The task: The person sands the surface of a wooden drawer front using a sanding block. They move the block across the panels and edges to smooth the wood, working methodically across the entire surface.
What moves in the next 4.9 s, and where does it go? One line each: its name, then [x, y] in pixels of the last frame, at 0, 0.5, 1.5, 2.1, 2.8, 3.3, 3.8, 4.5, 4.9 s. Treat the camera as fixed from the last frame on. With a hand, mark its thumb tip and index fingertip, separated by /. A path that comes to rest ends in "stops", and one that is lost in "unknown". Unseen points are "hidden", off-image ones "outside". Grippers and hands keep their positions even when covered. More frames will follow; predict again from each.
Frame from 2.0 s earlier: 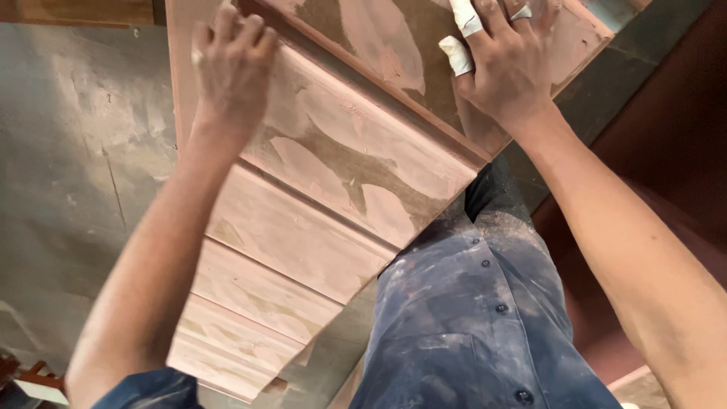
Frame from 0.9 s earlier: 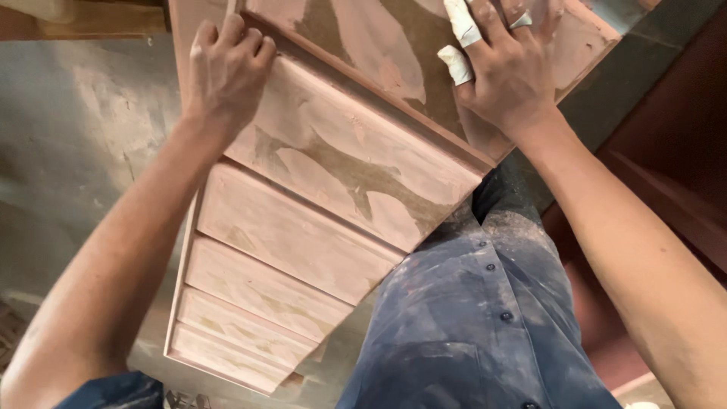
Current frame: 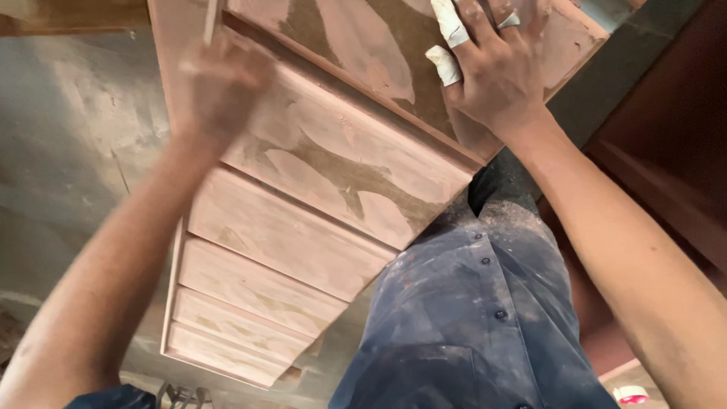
gray sanding block: hidden hidden hidden [441, 159] hidden hidden hidden [353, 236] [374, 228]
left hand: [251, 68]/[259, 63] [247, 78]/[260, 63] [404, 157]/[403, 139] [451, 191]/[458, 166] [437, 194]/[449, 158] [471, 195]/[476, 156] [396, 208]/[401, 176] [356, 239]/[350, 229] [378, 231]/[368, 223]
right hand: [447, 53]/[446, 5] [451, 50]/[447, 1] [450, 48]/[454, 20] [445, 44]/[454, 28] unknown

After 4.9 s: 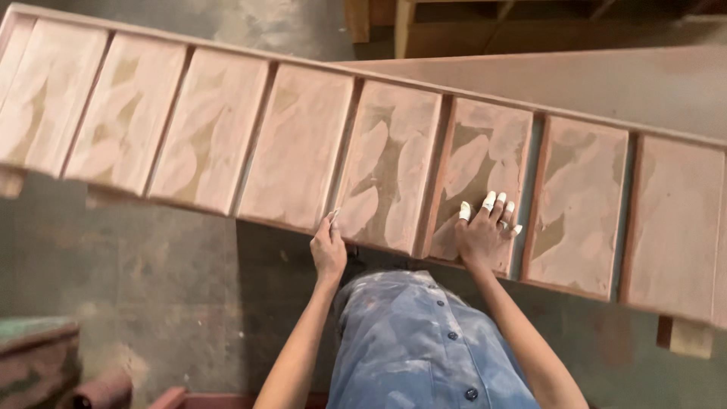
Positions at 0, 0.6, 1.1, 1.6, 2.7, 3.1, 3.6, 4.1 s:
gray sanding block: [333, 218] [336, 210] [343, 169] hidden [391, 60] stops
left hand: [334, 223]/[333, 212] [336, 218]/[337, 206] [379, 172]/[357, 144] [374, 152]/[371, 122] [394, 82]/[388, 57] [393, 82]/[383, 55] [395, 88]/[387, 60] [389, 82]/[384, 54]
right hand: [465, 207]/[494, 194] [466, 202]/[497, 189] [466, 193]/[498, 179] [480, 192]/[509, 178] [489, 192]/[518, 174] [488, 190]/[516, 172] [485, 193]/[514, 176] [480, 192]/[511, 176]

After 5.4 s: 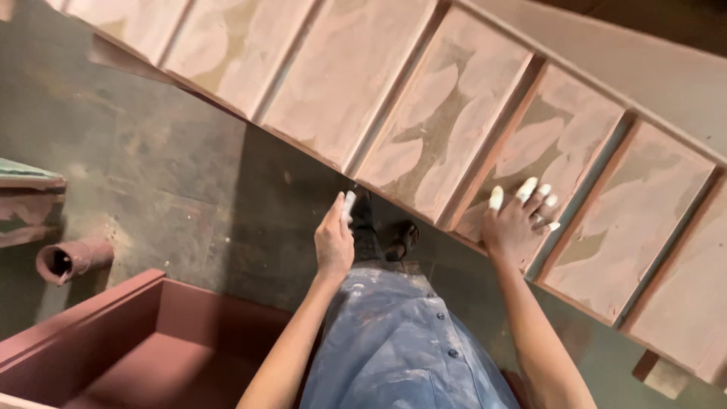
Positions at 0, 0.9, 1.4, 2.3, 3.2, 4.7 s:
gray sanding block: [349, 206] [479, 227] [528, 240] [535, 195] [533, 202] [523, 223]
left hand: [342, 213]/[341, 193] [473, 226]/[479, 214] [504, 215]/[493, 198] [537, 148]/[537, 113] [538, 142]/[538, 106] [538, 139]/[538, 106]
right hand: [498, 193]/[535, 184] [500, 237]/[505, 206] [536, 238]/[558, 217] [530, 204]/[546, 189] [530, 214]/[542, 200] [521, 238]/[530, 221]

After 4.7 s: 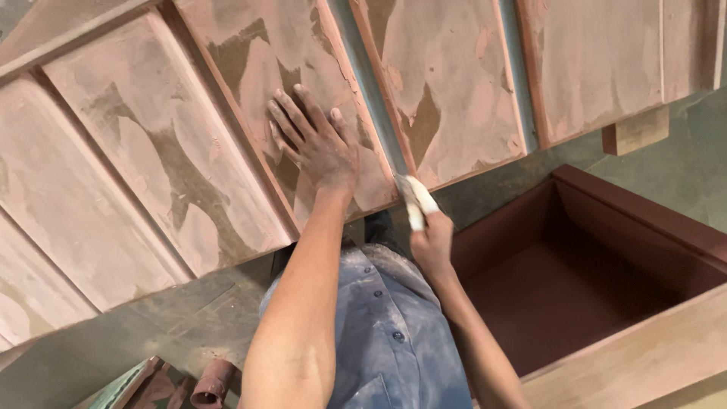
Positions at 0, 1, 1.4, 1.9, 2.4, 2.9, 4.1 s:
gray sanding block: [406, 191] [386, 139] [428, 198] [391, 149] [383, 146] [437, 120] [435, 124]
right hand: [415, 208]/[411, 182] [400, 167]/[397, 149] [433, 220]/[435, 195] [395, 166]/[397, 139] [406, 173]/[397, 154] [398, 162]/[399, 148] [404, 170]/[391, 154]

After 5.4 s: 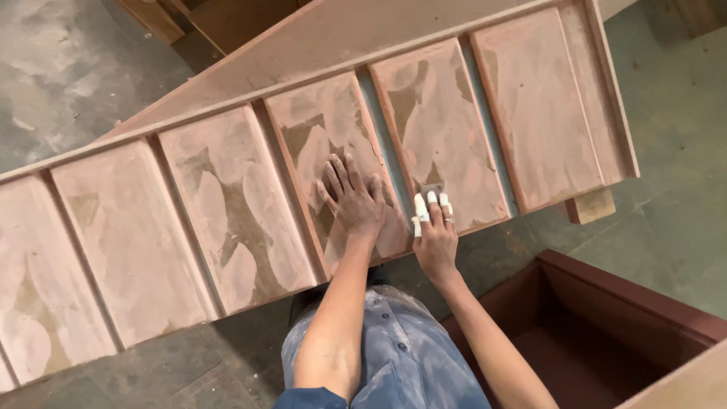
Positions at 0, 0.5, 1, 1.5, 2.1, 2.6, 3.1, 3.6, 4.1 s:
gray sanding block: [432, 197] [405, 205] [404, 199] [396, 184] [388, 147] [388, 144] [383, 128] [378, 113] [370, 86]
left hand: [376, 178]/[346, 156] [373, 171]/[347, 149] [375, 172]/[348, 149] [373, 171]/[347, 149] [373, 165]/[352, 142] stops
right hand: [421, 228]/[422, 200] [411, 216]/[410, 196] [408, 209]/[410, 191] [403, 195]/[400, 171] [394, 166]/[393, 154] [396, 173]/[391, 157] [393, 148]/[390, 127] [386, 127]/[383, 112] [379, 112]/[377, 100]

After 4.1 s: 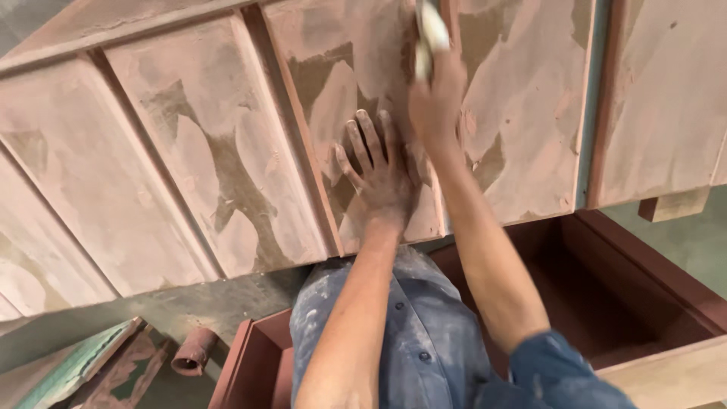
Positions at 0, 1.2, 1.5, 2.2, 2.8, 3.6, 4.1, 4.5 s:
gray sanding block: [421, 25] [455, 119] [472, 103] [499, 123] [425, 53] [423, 22] outside outside
left hand: [407, 147]/[382, 113] [407, 142]/[382, 107] [407, 146]/[382, 111] [381, 84]/[351, 56] [377, 61]/[336, 25] [382, 51]/[339, 14] stops
right hand: [427, 69]/[427, 50] [465, 117]/[467, 79] [480, 104]/[489, 74] [510, 129]/[514, 98] [430, 78]/[438, 39] [426, 47]/[426, 29] [420, 4]/outside outside

